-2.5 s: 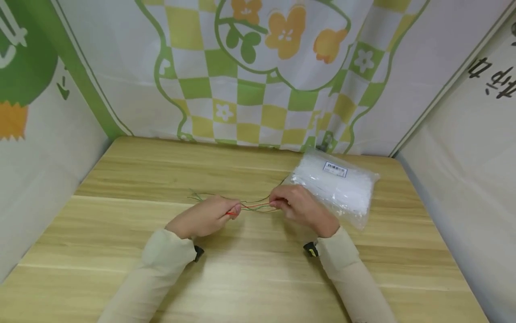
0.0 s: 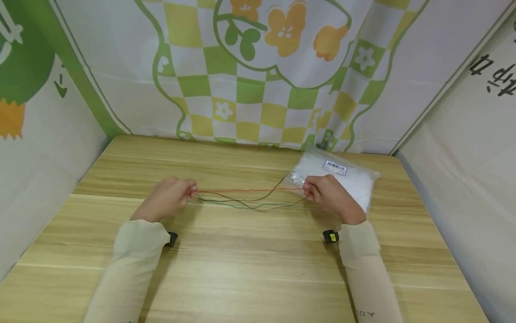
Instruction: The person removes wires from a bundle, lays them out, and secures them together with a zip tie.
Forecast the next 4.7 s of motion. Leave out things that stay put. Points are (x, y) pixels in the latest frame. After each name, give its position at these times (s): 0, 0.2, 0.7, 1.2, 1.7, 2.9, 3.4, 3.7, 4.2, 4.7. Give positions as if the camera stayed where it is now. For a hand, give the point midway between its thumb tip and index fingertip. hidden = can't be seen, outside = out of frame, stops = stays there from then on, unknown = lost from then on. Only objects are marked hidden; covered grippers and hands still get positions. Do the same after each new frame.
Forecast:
orange wire: (251, 189) (250, 188) (249, 186) (249, 191) (249, 200) stops
left hand: (186, 194) (182, 192) (180, 188) (187, 195) (191, 203) (194, 198) (211, 203) (220, 207) (234, 217) (234, 215)
right hand: (298, 190) (297, 190) (298, 188) (297, 189) (291, 197) (287, 198) (272, 203) (258, 208) (235, 220) (248, 212)

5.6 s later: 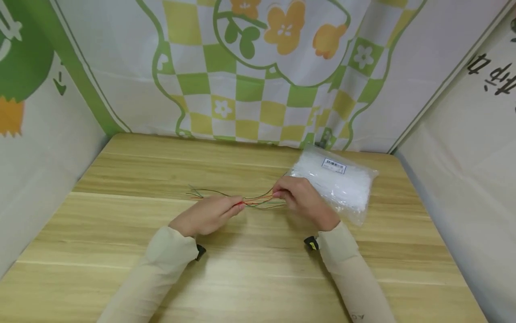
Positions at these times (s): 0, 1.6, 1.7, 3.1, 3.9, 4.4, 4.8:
red wire: (258, 199) (259, 191) (259, 186) (269, 191) (264, 187) (253, 191) (253, 190)
left hand: (233, 210) (211, 206) (211, 205) (200, 195) (221, 209) (204, 197) (196, 193)

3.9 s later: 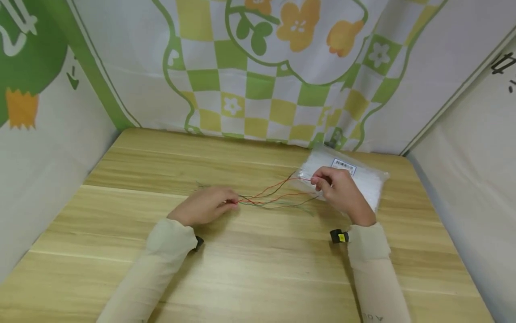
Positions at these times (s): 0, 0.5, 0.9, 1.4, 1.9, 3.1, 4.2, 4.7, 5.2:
red wire: (272, 187) (261, 190) (260, 189) (255, 191) (254, 198) (254, 203) stops
left hand: (228, 208) (211, 195) (204, 191) (199, 190) (205, 196) (222, 196) (248, 213) (248, 218) (232, 206)
right hand: (304, 182) (299, 189) (298, 190) (291, 195) (288, 200) (279, 200) (248, 213) (252, 212) (276, 195)

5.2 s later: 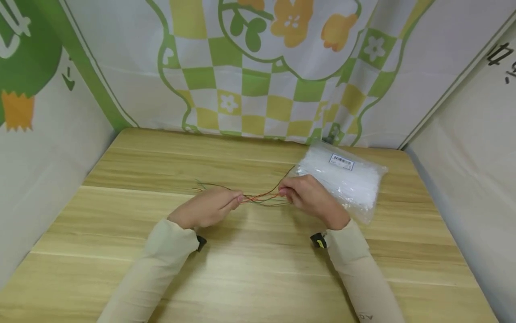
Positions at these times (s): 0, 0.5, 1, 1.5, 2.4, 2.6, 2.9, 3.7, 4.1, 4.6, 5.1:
dark green wire: (261, 195) (261, 187) (259, 187) (258, 182) (259, 186) (258, 188) (257, 195) (255, 200) stops
left hand: (230, 203) (211, 195) (208, 196) (197, 188) (196, 188) (199, 191) (204, 196) (196, 194) (207, 194) (227, 204) (239, 215)
right hand: (274, 192) (294, 183) (297, 184) (300, 184) (300, 184) (298, 188) (294, 193) (298, 193) (281, 194) (259, 203) (241, 206)

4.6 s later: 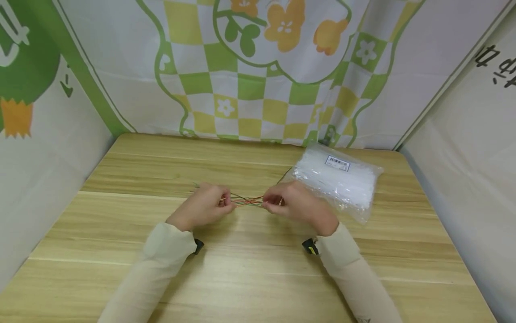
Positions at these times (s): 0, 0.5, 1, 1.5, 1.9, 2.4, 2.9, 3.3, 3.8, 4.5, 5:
orange wire: hidden (245, 209) (255, 204) (255, 202) (255, 198) (255, 187) (278, 185) (247, 202) (256, 200) (253, 188) (254, 198)
left hand: (224, 206) (236, 217) (241, 213) (244, 211) (232, 207) (206, 196) (197, 186) (208, 192) (218, 207) (204, 194) (213, 199)
right hand: (256, 205) (238, 208) (255, 204) (248, 200) (260, 197) (285, 184) (291, 183) (279, 192) (280, 191) (282, 188) (280, 195)

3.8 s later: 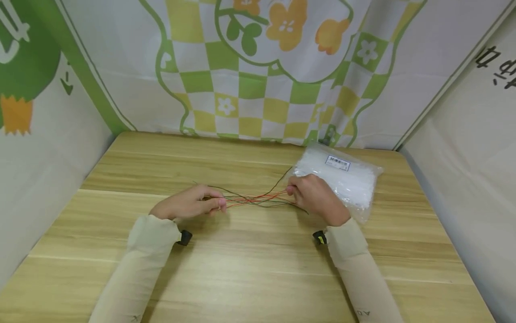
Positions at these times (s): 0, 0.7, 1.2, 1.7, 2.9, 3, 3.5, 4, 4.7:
orange wire: (256, 199) (254, 188) (254, 198) (251, 199) (251, 201) (251, 201) hidden hidden hidden
yellow wire: hidden hidden hidden hidden (227, 197) (231, 200) (241, 202) (251, 205) (253, 188)
left hand: (218, 206) (205, 193) (214, 198) (203, 196) (225, 206) (229, 208) (243, 217) (240, 215) (226, 204)
right hand: (281, 190) (282, 187) (280, 194) (281, 198) (260, 199) (255, 201) (238, 211) (254, 208) (266, 187)

